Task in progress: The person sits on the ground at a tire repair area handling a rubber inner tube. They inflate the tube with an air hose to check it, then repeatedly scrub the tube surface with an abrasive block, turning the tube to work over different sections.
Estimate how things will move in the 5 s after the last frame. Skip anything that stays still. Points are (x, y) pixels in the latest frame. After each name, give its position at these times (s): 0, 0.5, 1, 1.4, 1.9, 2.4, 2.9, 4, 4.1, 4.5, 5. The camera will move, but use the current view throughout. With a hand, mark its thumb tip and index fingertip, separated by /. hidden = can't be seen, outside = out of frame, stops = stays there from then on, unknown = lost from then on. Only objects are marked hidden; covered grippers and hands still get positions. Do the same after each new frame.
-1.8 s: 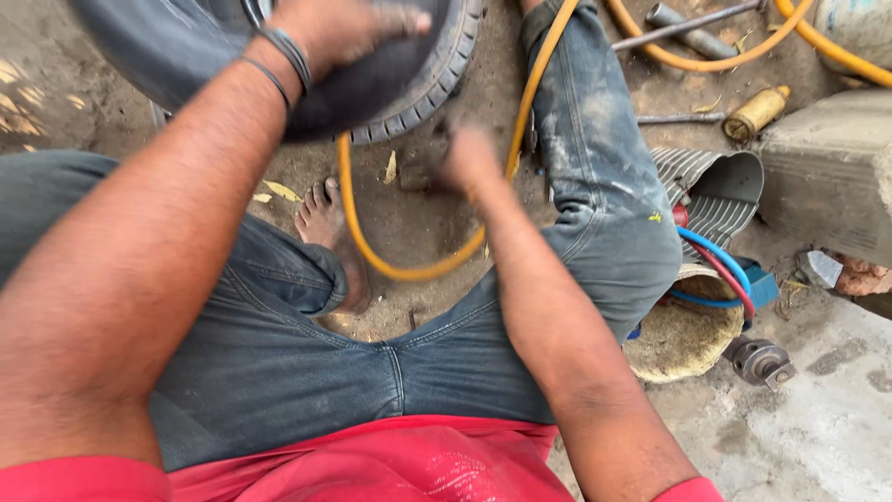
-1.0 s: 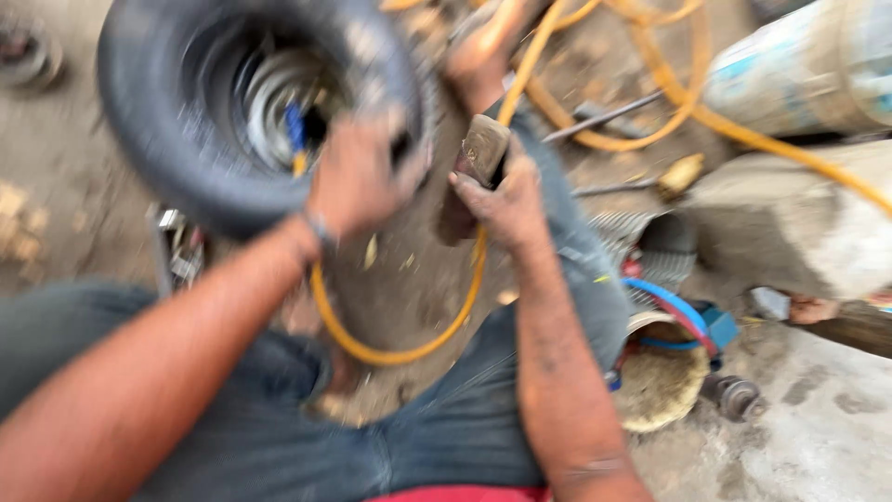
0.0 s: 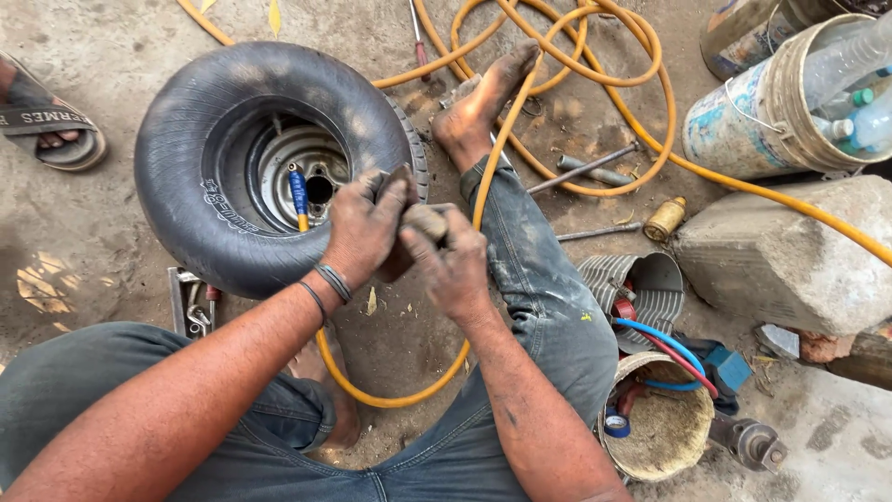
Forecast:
black rubber inner tube: (273, 170) (273, 170) (273, 170) (273, 170) (273, 170) (273, 170) (273, 170) (273, 170) (272, 169) (299, 179) (306, 183)
wooden block wrapped in sandpaper: (411, 234) (428, 215) (468, 229) (477, 232) (464, 252) (463, 226) (462, 227) (491, 202) (487, 186) (478, 216) (464, 206)
left hand: (395, 187)/(398, 196) (420, 207)/(424, 169) (445, 298)/(443, 202) (470, 274)/(453, 262) (461, 280)/(455, 287) (455, 269)/(450, 276) (446, 259)/(434, 226) (405, 208)/(390, 170) (380, 227)/(355, 168) (388, 272)/(364, 195) (406, 271)/(375, 187)
right hand: (405, 228)/(417, 217) (439, 204)/(451, 186) (491, 196)/(489, 178) (512, 194)/(504, 184) (505, 181)/(494, 187) (480, 194)/(472, 186) (472, 189)/(472, 188) (496, 168)/(518, 133) (488, 163)/(510, 126) (481, 186)/(502, 147) (474, 171)/(480, 149)

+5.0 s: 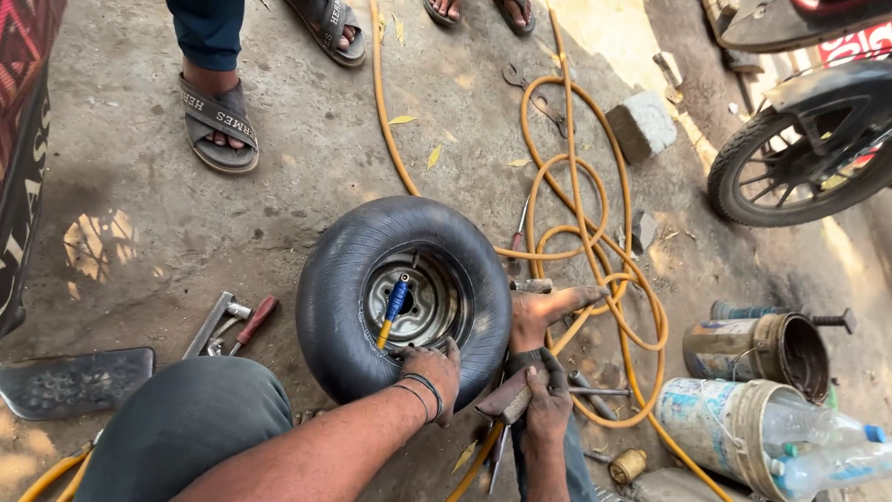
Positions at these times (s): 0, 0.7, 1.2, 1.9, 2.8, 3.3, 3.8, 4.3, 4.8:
black rubber inner tube: (403, 304) (377, 305) (379, 297) (372, 298) (373, 313) stops
wooden block wrapped in sandpaper: (513, 393) (514, 402) (508, 378) (489, 369) (458, 395) (489, 360) (491, 377) (459, 378) (503, 365)
left hand: (441, 426)/(448, 335) (426, 435)/(419, 346) (427, 425)/(415, 345) (411, 418)/(400, 350) (424, 416)/(417, 351) (421, 422)/(405, 357) stops
right hand: (533, 369)/(540, 351) (536, 388)/(543, 378) (513, 362)/(524, 361) (497, 358)/(512, 354) (497, 356)/(514, 344) (494, 351)/(504, 363) (502, 352)/(517, 347) (483, 354)/(499, 349) (508, 352)/(527, 350)

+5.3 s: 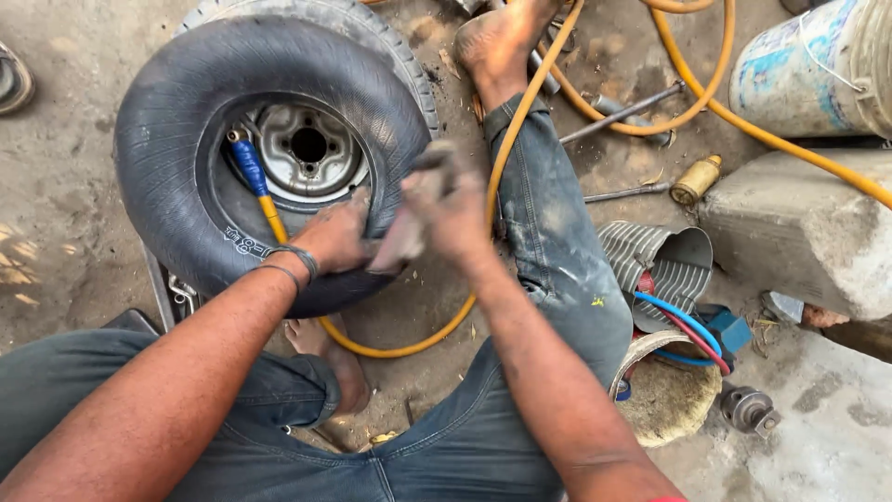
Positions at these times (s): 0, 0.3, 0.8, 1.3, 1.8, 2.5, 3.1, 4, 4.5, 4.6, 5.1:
black rubber inner tube: (275, 165) (286, 176) (288, 176) (288, 177) (289, 177) (287, 179) (274, 168) stops
wooden block wrapped in sandpaper: (411, 216) (444, 182) (414, 194) (471, 146) (407, 222) (411, 212) (451, 185) (415, 195) (467, 140) (437, 182) (421, 182)
left hand: (404, 255)/(366, 191) (403, 248)/(369, 186) (402, 238)/(368, 189) (410, 248)/(368, 191) (396, 243)/(370, 187) (402, 244)/(371, 192) (393, 253)/(363, 190) (401, 245)/(366, 195) (400, 245)/(362, 197) (389, 242)/(367, 192) (396, 236)/(366, 198)
right hand: (452, 139)/(470, 123) (466, 135)/(481, 117) (431, 148)/(452, 129) (476, 121)/(497, 110) (435, 147)/(447, 126) (420, 158)/(433, 137) (465, 158)/(478, 138) (439, 144)/(451, 128) (476, 116)/(501, 108) (451, 138)/(475, 120) (436, 141)/(457, 127)

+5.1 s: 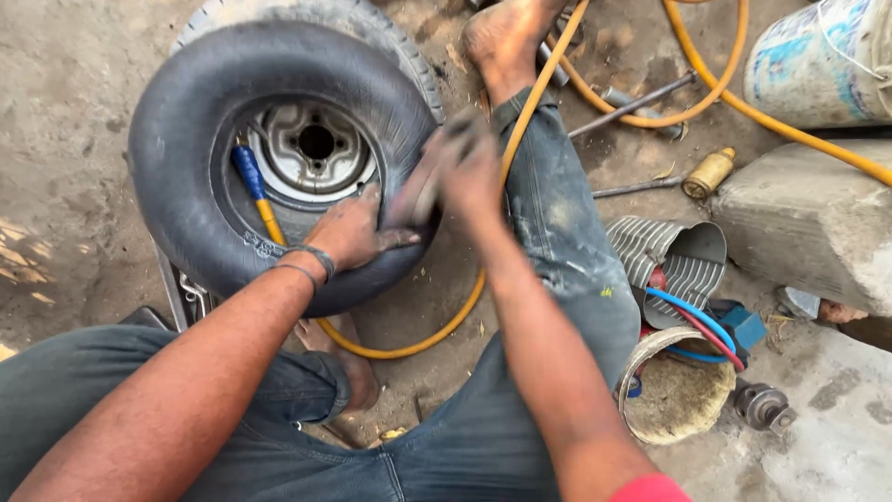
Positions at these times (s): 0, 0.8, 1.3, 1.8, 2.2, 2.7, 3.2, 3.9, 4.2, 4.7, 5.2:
black rubber inner tube: (286, 167) (286, 169) (285, 172) (284, 170) (273, 160) (271, 180) stops
wooden block wrapped in sandpaper: (429, 179) (461, 142) (455, 175) (418, 190) (481, 155) (484, 154) (457, 173) (471, 149) (449, 154) (446, 182) (409, 211)
left hand: (405, 233)/(374, 195) (410, 242)/(371, 202) (402, 243)/(372, 194) (404, 240)/(372, 200) (397, 191)/(369, 160) (405, 204)/(370, 164) (407, 238)/(357, 184) (401, 255)/(353, 191) (400, 255)/(356, 189) (399, 260)/(355, 184) (395, 261)/(361, 179)
right hand: (444, 137)/(466, 123) (472, 119)/(490, 110) (461, 134)/(483, 112) (448, 125)/(454, 113) (505, 121)/(508, 101) (495, 120)/(502, 110) (458, 147)/(472, 134) (476, 116)/(499, 113) (455, 127)/(475, 119) (457, 123)/(481, 111) (419, 158)/(450, 128)

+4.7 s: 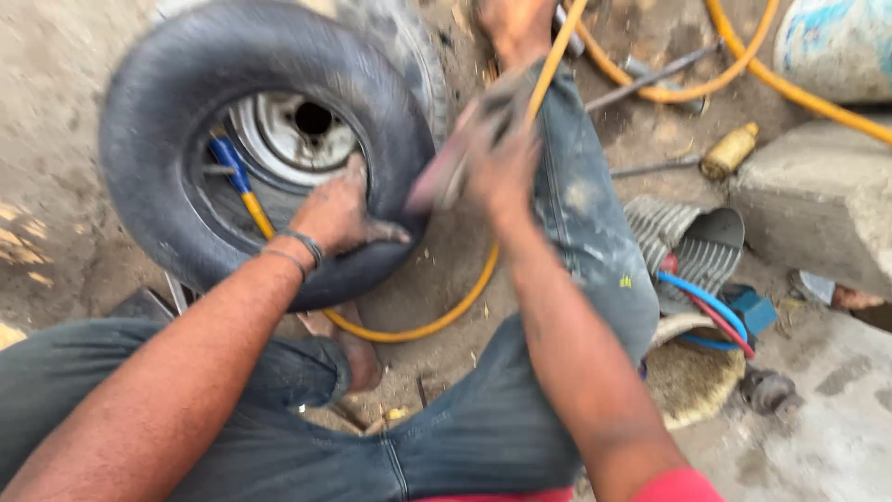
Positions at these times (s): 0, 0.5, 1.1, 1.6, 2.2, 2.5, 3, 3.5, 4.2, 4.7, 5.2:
wooden block wrapped in sandpaper: (453, 160) (411, 192) (457, 152) (405, 201) (454, 148) (463, 132) (429, 193) (410, 186) (403, 205) (468, 134) (426, 201)
left hand: (403, 242)/(357, 161) (399, 242)/(364, 156) (399, 250)/(359, 160) (400, 242)/(363, 167) (400, 245)/(368, 171) (398, 238)/(365, 175) (393, 238)/(369, 166) (397, 234)/(370, 173) (396, 238)/(369, 171) (395, 239)/(370, 176) (390, 237)/(375, 166)
right hand: (465, 96)/(492, 83) (425, 134)/(458, 101) (472, 112)/(498, 92) (449, 117)/(478, 98) (475, 104)/(494, 102) (485, 93)/(507, 87) (452, 125)/(470, 111) (435, 128)/(453, 118) (428, 146)/(447, 118) (469, 103)/(486, 99) (449, 128)/(474, 98)

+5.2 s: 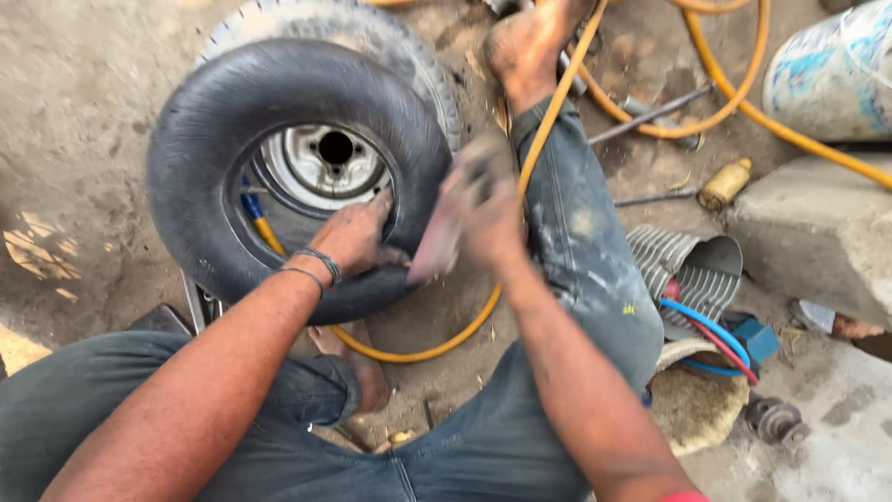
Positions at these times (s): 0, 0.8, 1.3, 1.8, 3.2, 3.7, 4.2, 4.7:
black rubber inner tube: (300, 180) (298, 176) (300, 172) (291, 176) (382, 178) (356, 167) (363, 177) (376, 180)
wooden block wrapped in sandpaper: (446, 223) (426, 234) (479, 167) (458, 229) hidden (471, 252) stops
left hand: (403, 260)/(391, 193) (400, 259)/(389, 200) (409, 263)/(389, 200) (396, 268)/(383, 193) (479, 262)/(449, 175) (295, 175)/(308, 96) (331, 84)/(379, 71) (369, 109)/(399, 89)
right hand: (463, 159)/(486, 133) (461, 150)/(485, 132) (488, 124)/(510, 121) (439, 186)/(460, 162) (472, 118)/(474, 93) (490, 128)/(494, 101) (442, 194)/(455, 170) (417, 192)/(428, 180)

